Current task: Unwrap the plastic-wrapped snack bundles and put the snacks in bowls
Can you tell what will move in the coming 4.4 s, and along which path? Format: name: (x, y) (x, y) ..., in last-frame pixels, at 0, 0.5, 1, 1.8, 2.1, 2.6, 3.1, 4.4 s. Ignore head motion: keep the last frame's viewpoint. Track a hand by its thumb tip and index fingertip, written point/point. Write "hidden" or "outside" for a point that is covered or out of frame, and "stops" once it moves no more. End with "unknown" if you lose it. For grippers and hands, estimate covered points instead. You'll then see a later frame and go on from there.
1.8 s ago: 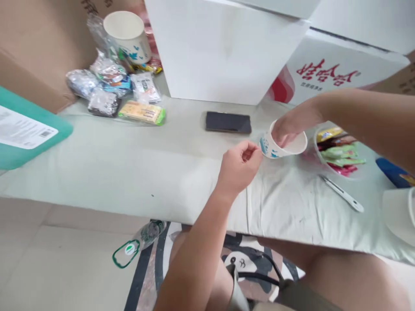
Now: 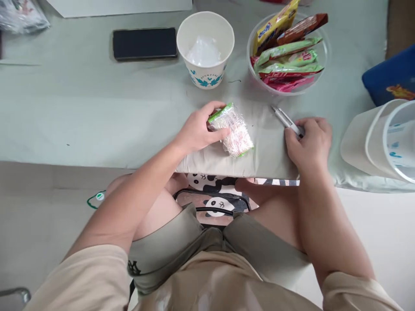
clear plastic wrap sheet: (233, 131) (231, 125) (229, 126) (226, 125) (230, 124) (233, 130) (231, 127) (227, 126)
white utility knife: (289, 123) (265, 126) (259, 129) (250, 135) (272, 158) (288, 133) (271, 115) (271, 115)
left hand: (227, 135)/(227, 110) (229, 129)/(222, 106) (228, 131)/(220, 105) (219, 130)/(216, 110) (221, 128)/(218, 108) (225, 135)/(228, 116) (227, 129)/(227, 130) (179, 104)/(175, 103)
right hand: (287, 132)/(291, 128) (271, 142)/(263, 137) unknown

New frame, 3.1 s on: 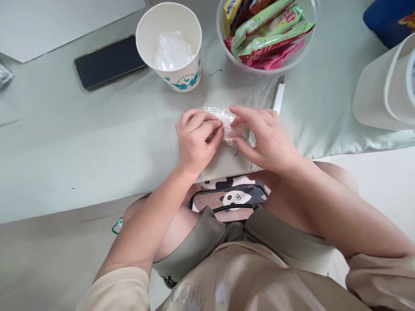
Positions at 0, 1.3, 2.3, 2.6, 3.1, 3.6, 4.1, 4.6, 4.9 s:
green-edged cracker packs: (227, 126) (223, 124) (220, 128) (219, 129) (212, 126) (215, 135) (216, 138) (213, 137) (218, 137)
clear plastic wrap sheet: (226, 124) (221, 124) (216, 121) (212, 119) (213, 120) (210, 117) (211, 138) (214, 147) (214, 142)
left hand: (222, 127)/(222, 128) (165, 116)/(161, 116) (144, 103)/(154, 113) (142, 82)/(147, 96) (175, 116)/(172, 113) (196, 141)/(199, 141) (207, 170)/(187, 185) (196, 142)/(200, 120) (207, 154)/(197, 114)
right hand: (238, 137)/(224, 114) (275, 112)/(269, 112) (283, 111)/(282, 91) (288, 96)/(288, 91) (232, 129)/(216, 109) (235, 132)/(232, 136) (225, 137)/(218, 127) (214, 144)/(205, 129) (216, 149)/(218, 121)

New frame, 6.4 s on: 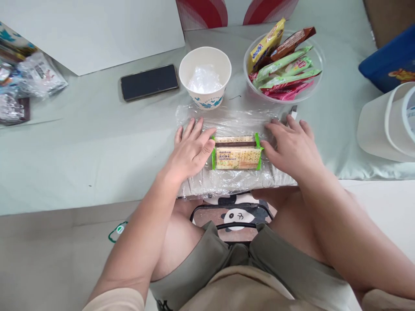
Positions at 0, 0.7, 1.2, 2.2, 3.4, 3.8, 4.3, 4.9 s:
green-edged cracker packs: (237, 153) (235, 154) (236, 161) (298, 67) (291, 64) stops
left hand: (215, 138)/(215, 129) (216, 139)/(216, 132) (215, 137)/(215, 126) (218, 153)/(214, 129) (217, 154)/(214, 133) (208, 142)/(210, 135) (187, 122)/(176, 111) (197, 135)/(188, 129)
right hand: (264, 140)/(263, 128) (237, 154)/(236, 135) (236, 165)/(230, 153) (312, 77)/(312, 57) (280, 126)/(286, 113) (260, 128)/(261, 121) (275, 137)/(301, 113) (273, 132)/(289, 119)

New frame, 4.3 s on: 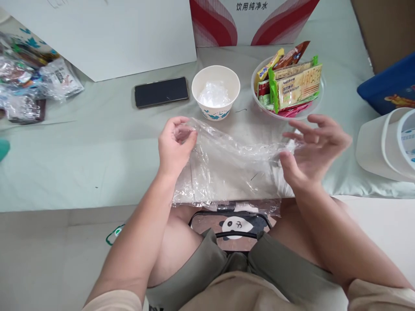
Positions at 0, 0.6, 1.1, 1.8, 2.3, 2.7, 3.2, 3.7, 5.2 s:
clear plastic wrap sheet: (233, 162) (240, 163) (238, 152) (245, 157) (243, 155) (250, 160) (233, 158) (228, 177) (268, 142)
left hand: (196, 131)/(186, 121) (205, 145)/(196, 138) (201, 134)/(195, 133) (187, 131)/(188, 131) (190, 135)/(191, 132) (189, 134)/(189, 132) (192, 121)/(187, 127) (209, 165)/(215, 145) (234, 178)/(233, 154)
right hand: (280, 152)/(305, 133) (278, 148)/(293, 136) (280, 145)/(286, 145) (302, 141)/(302, 140) (279, 161)/(291, 144) (311, 152)/(300, 166) (280, 189)/(262, 183) (235, 182)/(226, 144) (266, 195)/(271, 159)

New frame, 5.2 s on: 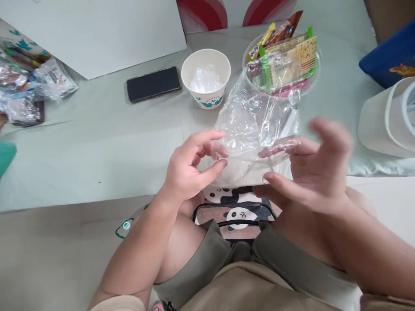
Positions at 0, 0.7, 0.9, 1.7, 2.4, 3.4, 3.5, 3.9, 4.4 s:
white paper cup with teal pattern: (206, 78) (206, 78) (206, 78) (206, 78) (206, 78) (206, 78) (206, 78) (203, 79) (254, 60)
clear plastic wrap sheet: (256, 121) (268, 183) (255, 163) (250, 162) (253, 163) (196, 76) (201, 76) stops
clear plastic bowl of snacks: (281, 63) (281, 63) (281, 63) (281, 63) (281, 63) (281, 63) (281, 63) (276, 68) (338, 36)
left hand: (225, 162)/(222, 136) (253, 169)/(247, 163) (248, 147)/(239, 141) (237, 164)/(237, 151) (245, 166)/(254, 150) (193, 111)/(189, 103) (192, 110)/(187, 98) (203, 110)/(195, 92) (252, 80)/(247, 75)
right hand: (257, 175)/(261, 138) (282, 162)/(286, 152) (260, 161)/(265, 157) (272, 158)/(273, 158) (255, 166)/(251, 161) (198, 81)/(200, 88) unknown

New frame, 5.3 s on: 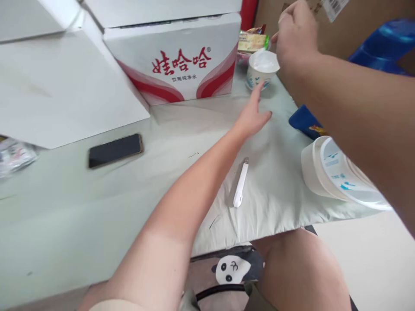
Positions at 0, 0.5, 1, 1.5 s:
left hand: (263, 112)/(267, 97) (107, 200)/(115, 203) (1, 231)/(4, 233) outside
right hand: (281, 20)/(268, 29) (125, 182)/(127, 182) (1, 184)/(4, 184) outside

